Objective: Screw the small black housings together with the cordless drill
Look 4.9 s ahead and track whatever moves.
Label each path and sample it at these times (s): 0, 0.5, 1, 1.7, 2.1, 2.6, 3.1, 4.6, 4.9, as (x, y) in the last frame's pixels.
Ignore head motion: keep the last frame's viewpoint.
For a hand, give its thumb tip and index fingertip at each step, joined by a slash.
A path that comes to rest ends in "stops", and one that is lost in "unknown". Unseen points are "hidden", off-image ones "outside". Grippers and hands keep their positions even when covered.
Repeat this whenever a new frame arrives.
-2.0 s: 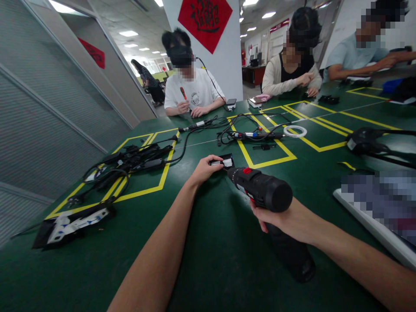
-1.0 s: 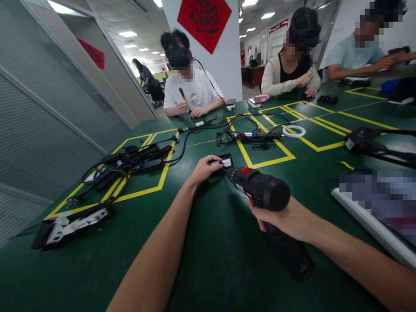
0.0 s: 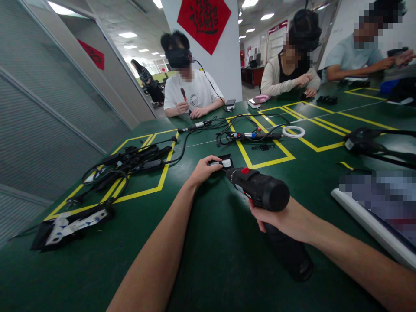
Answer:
black and red cordless drill: (268, 204) (269, 204) (269, 204) (269, 204) (269, 204) (269, 204) (269, 204) (237, 228) (234, 235)
right hand: (253, 216)/(249, 208) (253, 216)/(248, 206) (253, 217)/(247, 207) (254, 216)/(250, 212) (252, 216)/(250, 210) (252, 216)/(250, 212) (254, 216)/(250, 212) (250, 253)/(236, 198) (250, 260)/(232, 205)

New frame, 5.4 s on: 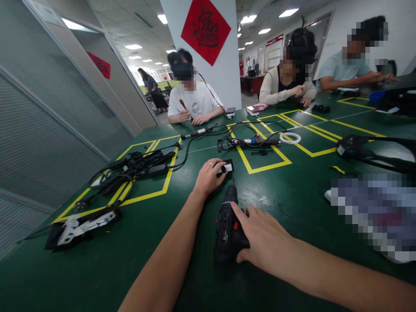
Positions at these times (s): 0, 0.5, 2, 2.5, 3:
black and red cordless drill: (233, 231) (246, 236) stops
small black housing: (225, 167) hidden (208, 162) hidden hidden
flat white metal bracket: (226, 168) hidden (231, 162) (225, 167) (218, 177)
left hand: (226, 173)/(228, 163) (231, 176)/(235, 164) (213, 165)/(208, 162) unknown
right hand: (242, 259)/(233, 203) (230, 170)/(232, 152) (236, 166)/(233, 162) (232, 170)/(229, 166) (226, 180)/(222, 173)

